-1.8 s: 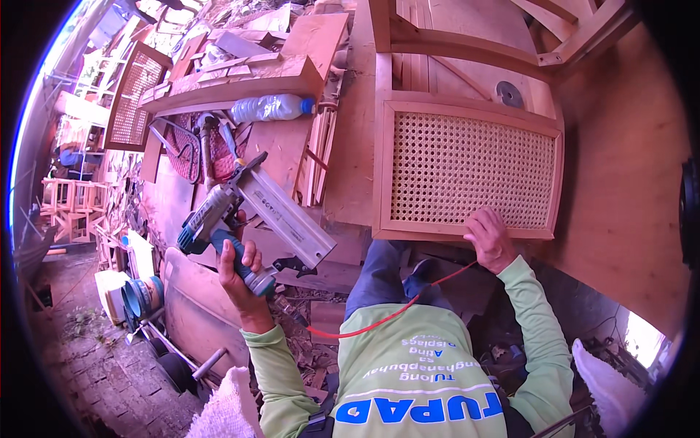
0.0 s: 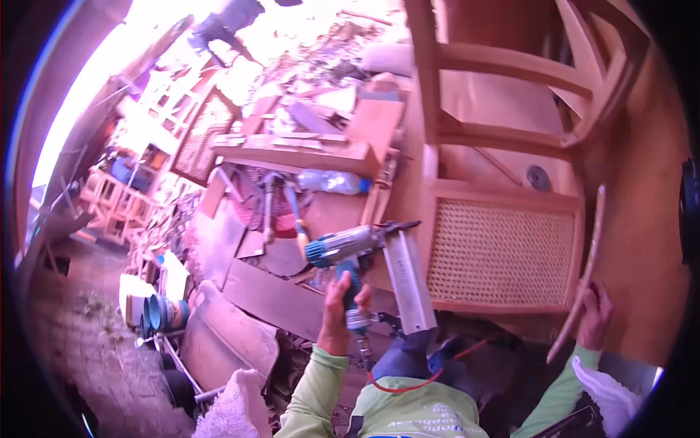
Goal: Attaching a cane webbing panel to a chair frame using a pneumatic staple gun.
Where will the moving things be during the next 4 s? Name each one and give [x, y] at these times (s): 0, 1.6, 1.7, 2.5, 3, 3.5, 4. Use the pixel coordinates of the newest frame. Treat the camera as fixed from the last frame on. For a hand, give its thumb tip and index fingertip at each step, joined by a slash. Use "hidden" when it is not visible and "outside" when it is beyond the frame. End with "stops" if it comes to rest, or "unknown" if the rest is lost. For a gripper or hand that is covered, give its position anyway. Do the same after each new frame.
teal and silver pneumatic staple gun: [363, 254] [460, 182] [462, 184] [453, 180] [452, 183] [456, 187] [456, 187]
thin curved wooden trim strip: [588, 276] [602, 340] [602, 339] [576, 345] [560, 335] [562, 342] [569, 349]
left hand: [347, 272]/[366, 271] [444, 185]/[446, 184] [444, 185]/[446, 184] [438, 184]/[429, 173] [442, 198]/[429, 175] [439, 203]/[422, 172] [267, 189]/[264, 189]
right hand: [588, 292]/[587, 280] [602, 349]/[601, 334] [600, 349]/[600, 333] [574, 353]/[573, 341] [559, 342]/[561, 330] [561, 351]/[563, 339] [581, 354]/[581, 340]

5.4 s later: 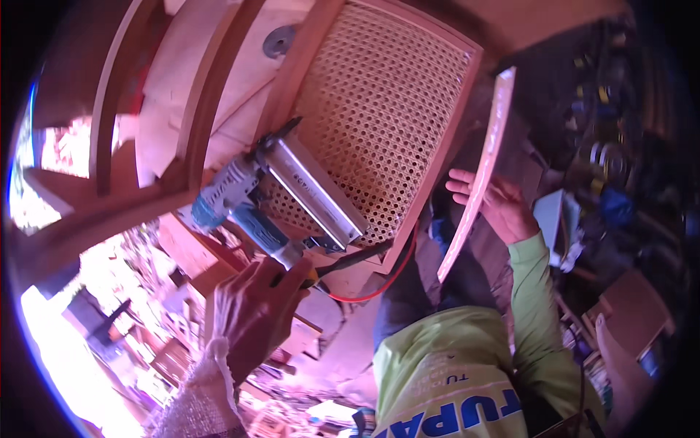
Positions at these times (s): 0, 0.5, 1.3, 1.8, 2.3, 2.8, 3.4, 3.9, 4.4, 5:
thin curved wooden trim strip: [483, 177] [457, 190] [453, 198] [450, 200] [456, 196] [454, 198] [450, 200] [458, 193] [461, 188] [470, 176]
chisel with yellow and black handle: [318, 273] [332, 230] [334, 223] [341, 217] [345, 224] [335, 218] [340, 219] [341, 208] [352, 189] [356, 175]
left hand: [307, 296]/[308, 267] [312, 246]/[318, 228] [320, 236]/[321, 220] [330, 229]/[333, 215] [333, 232]/[331, 218] [324, 231]/[321, 218] [327, 236]/[321, 223] [329, 220]/[325, 205] [338, 202]/[335, 184] [341, 182]/[335, 167]
right hand: [489, 187]/[467, 169] [460, 211]/[444, 196] [459, 219]/[445, 203] [457, 221]/[443, 206] [462, 215]/[449, 204] [460, 216]/[448, 207] [457, 217]/[446, 205] [465, 208]/[453, 206] [468, 206]/[455, 203] [476, 195]/[464, 192]

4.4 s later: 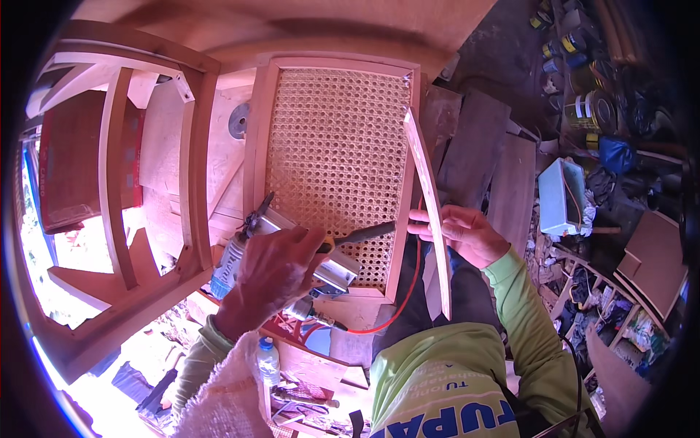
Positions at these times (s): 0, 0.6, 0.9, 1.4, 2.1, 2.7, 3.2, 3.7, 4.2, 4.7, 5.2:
thin curved wooden trim strip: [433, 211] [438, 197] [439, 198] [439, 199] [442, 202] [461, 192] [498, 145] [484, 129] [474, 135] [436, 130] [431, 137]
chisel with yellow and black handle: [336, 241] [333, 228] [314, 205] [310, 205] [317, 246] [308, 250] [302, 259] [370, 300] [395, 353] [438, 341] [463, 313]
left hand: [323, 257]/[314, 245] [320, 241]/[310, 231] [303, 223]/[290, 214] [295, 225]/[283, 215] [311, 281]/[296, 260] [304, 286]/[289, 263] [305, 297]/[287, 278] [388, 325]/[365, 319] [419, 365]/[397, 364] [458, 349]/[441, 352] [478, 325]/[461, 325]
right hand: [444, 227]/[432, 227] [449, 214]/[436, 215] [449, 214]/[437, 214] [448, 213]/[432, 211] [451, 210]/[434, 206] [469, 203]/[444, 187] [503, 157]/[484, 150] [496, 107]/[478, 108] [481, 112]/[461, 108] [451, 145]/[430, 136] [447, 153]/[431, 148]

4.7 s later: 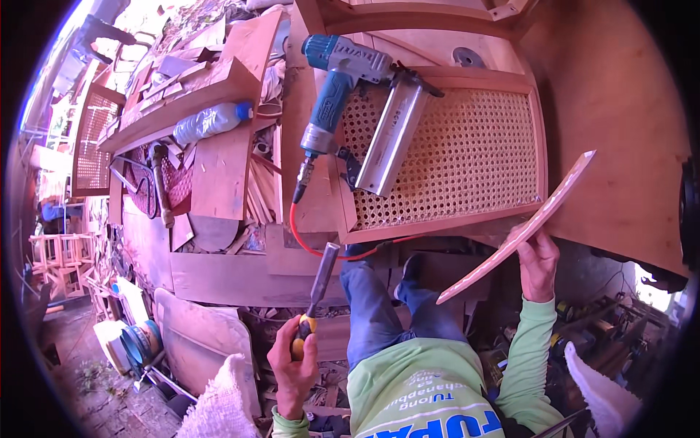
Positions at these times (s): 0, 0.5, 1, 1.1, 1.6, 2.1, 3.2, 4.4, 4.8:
thin curved wooden trim strip: [527, 230] [524, 227] [523, 225] [521, 225] [524, 229] [538, 232] [520, 213] [461, 210] [457, 212]
chisel with yellow and black handle: [311, 311] [352, 319] [354, 312] [354, 311] [360, 309] [365, 313] [355, 287] [355, 343] [321, 346]
left hand: [311, 338]/[299, 321] [347, 344]/[338, 328] [347, 339]/[339, 323] [347, 338]/[338, 321] [351, 337]/[342, 319] [355, 340]/[344, 323] [345, 316]/[341, 297] [357, 359]/[347, 345] [327, 358]/[315, 345]
right hand: [520, 245]/[519, 227] [517, 244]/[513, 231] [514, 242]/[508, 233] [513, 242]/[507, 233] [514, 248]/[509, 238] [524, 258]/[520, 245] [514, 240]/[513, 222] [461, 218]/[460, 209] [458, 221]/[459, 214]

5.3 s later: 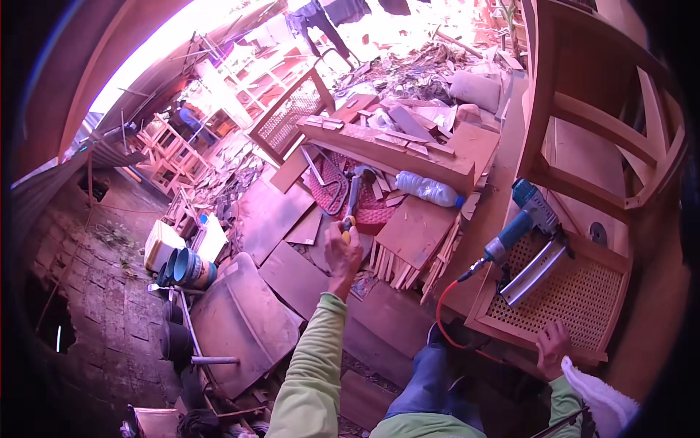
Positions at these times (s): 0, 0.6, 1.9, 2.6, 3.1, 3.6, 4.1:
thin curved wooden trim strip: [544, 341] [540, 341] [546, 342] [544, 343] [543, 343] [553, 351] [557, 351]
chisel with yellow and black handle: [350, 217] [346, 192] stops
left hand: [351, 228]/[341, 225] [339, 180]/[328, 176] [519, 336]/[524, 333] [515, 333]/[524, 330] [565, 334]/[576, 325] [598, 338]/[603, 338] [595, 338]/[602, 337]
right hand: [537, 346]/[542, 342] [539, 348]/[541, 341] [551, 352]/[562, 339] [568, 358]/[572, 349] stops

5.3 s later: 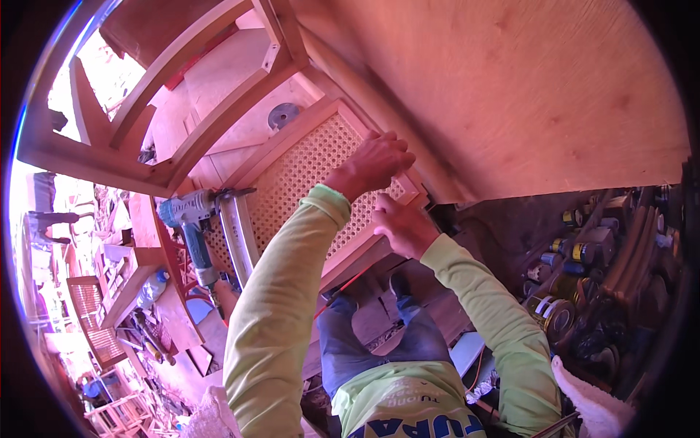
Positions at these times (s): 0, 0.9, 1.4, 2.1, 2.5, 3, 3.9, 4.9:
thin curved wooden trim strip: [359, 243] [339, 255] [339, 257] [338, 258] [341, 254] [343, 250] [344, 255] [343, 256]
left hand: [390, 172]/[399, 169] [332, 272]/[330, 259] [331, 268]/[327, 258] [330, 264]/[329, 258] [330, 260]/[325, 257] [327, 260]/[323, 253] [332, 265]/[326, 260] [339, 282]/[332, 261]
right hand: [376, 230]/[380, 223] [381, 223]/[371, 214] [377, 227]/[376, 222] [376, 222]/[390, 219] [361, 230]/[367, 236] [363, 226]/[368, 230] [365, 227]/[364, 229] [374, 222]/[374, 226]

